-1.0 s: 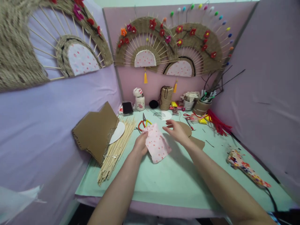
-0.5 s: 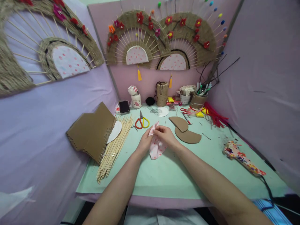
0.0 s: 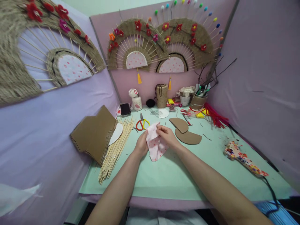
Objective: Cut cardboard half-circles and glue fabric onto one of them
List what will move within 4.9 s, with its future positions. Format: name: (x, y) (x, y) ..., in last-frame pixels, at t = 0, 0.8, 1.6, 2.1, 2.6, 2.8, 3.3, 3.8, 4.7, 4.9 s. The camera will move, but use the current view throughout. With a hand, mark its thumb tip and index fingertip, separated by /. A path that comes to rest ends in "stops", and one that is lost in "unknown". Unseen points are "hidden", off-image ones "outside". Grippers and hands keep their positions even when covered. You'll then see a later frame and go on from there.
pink dotted fabric piece: (157, 144) (181, 120) (166, 140) (168, 139) (164, 140) (165, 141) (161, 139) stops
pink dotted fabric piece: (152, 133) hidden (160, 112) stops
right hand: (157, 130)/(159, 132) (186, 114)/(183, 115) (162, 127)/(161, 124) (173, 119)/(173, 123) (164, 125)/(164, 125) (164, 127)/(165, 127) (162, 132)/(163, 132) (161, 131)/(162, 130) (164, 127)/(165, 131) (163, 128)/(163, 131)

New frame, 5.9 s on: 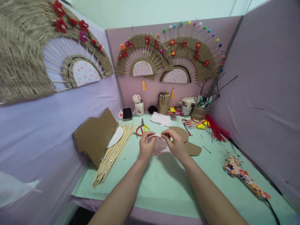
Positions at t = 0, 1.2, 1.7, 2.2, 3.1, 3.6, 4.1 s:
pink dotted fabric piece: (160, 144) (160, 145) (158, 142) (161, 143) (154, 145) stops
left hand: (154, 136)/(154, 135) (156, 137)/(157, 137) (150, 131)/(148, 131) (150, 132)/(147, 132) (146, 135)/(146, 133) stops
right hand: (163, 135)/(162, 136) (169, 133)/(168, 135) unknown

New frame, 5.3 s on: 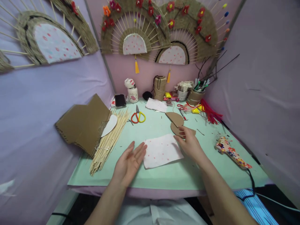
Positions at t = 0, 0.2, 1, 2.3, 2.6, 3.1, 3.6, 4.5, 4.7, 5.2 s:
left hand: (135, 147)/(136, 141) (142, 145)/(143, 142) (145, 146)/(144, 144) (143, 142)/(146, 134) (142, 143)/(146, 134) (142, 140)/(145, 133) (142, 141)/(145, 132) (141, 138)/(143, 130) (142, 138)/(145, 131) (157, 156)/(154, 141)
right hand: (176, 135)/(178, 127) (174, 139)/(170, 135) (151, 139)/(146, 139) (151, 139)/(148, 141) (149, 141)/(147, 143) (151, 145)/(150, 147) (148, 146)/(147, 149) unknown

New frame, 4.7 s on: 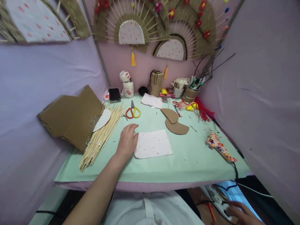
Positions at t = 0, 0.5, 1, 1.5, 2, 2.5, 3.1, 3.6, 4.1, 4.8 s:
larger cardboard half-circle: (177, 128) (177, 128) (178, 127) (167, 134) (174, 156) (172, 150) (173, 137) (151, 144) (151, 144) (152, 138)
smaller cardboard half-circle: (170, 115) (170, 115) (174, 113) (177, 116) stops
left hand: (137, 133)/(139, 126) (151, 151)/(149, 137) (152, 152)/(149, 137) (157, 141)/(152, 131) (173, 154)/(172, 153) (165, 144)/(167, 144) (146, 151)/(145, 139) (134, 152)/(136, 145) (137, 155)/(137, 142) (137, 155)/(136, 141)

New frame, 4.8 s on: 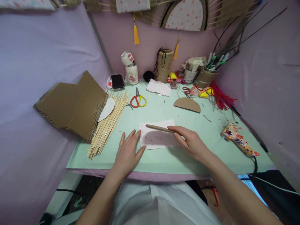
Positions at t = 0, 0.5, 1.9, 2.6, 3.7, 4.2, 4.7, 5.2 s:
larger cardboard half-circle: (160, 129) (161, 125) (159, 134) stops
left hand: (143, 145)/(142, 132) (150, 134)/(148, 128) (152, 142)/(149, 124) (147, 145)/(142, 123) (147, 145)/(147, 132) (147, 146)/(147, 132) (148, 146)/(148, 135) (152, 138)/(155, 132)
right hand: (174, 133)/(169, 130) (163, 135)/(160, 130) (170, 139)/(169, 131) (166, 141)/(162, 130) (168, 140)/(163, 134) stops

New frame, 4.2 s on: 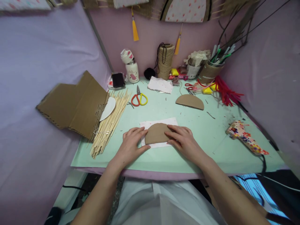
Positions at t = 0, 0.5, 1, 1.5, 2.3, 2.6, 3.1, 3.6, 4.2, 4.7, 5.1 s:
larger cardboard half-circle: (158, 134) (159, 133) (159, 133) (164, 132) (164, 132) (166, 131) (166, 131) (165, 126) (145, 135) (156, 145) (159, 149)
floral patterned glue gun: (246, 137) (246, 137) (246, 137) (246, 137) (246, 137) (244, 133) (270, 130) (239, 135) (231, 146) (193, 141) (181, 143)
left hand: (149, 145)/(148, 131) (149, 145)/(150, 134) (153, 137)/(156, 131) (165, 138)/(167, 137) (165, 136)/(166, 138) (166, 138)/(165, 135) (164, 138)/(165, 133) (165, 134)/(162, 124) (135, 132)/(147, 119) (150, 149)/(158, 131) (154, 153)/(160, 130)
right hand: (169, 138)/(165, 133) (169, 138)/(164, 133) (169, 138)/(164, 133) (187, 138)/(182, 133) (233, 135)/(232, 129) (237, 137)/(244, 130) (264, 132)/(247, 135) (232, 139)/(223, 145) (214, 153)/(203, 156) (183, 148)/(188, 161) (175, 147)/(187, 161)

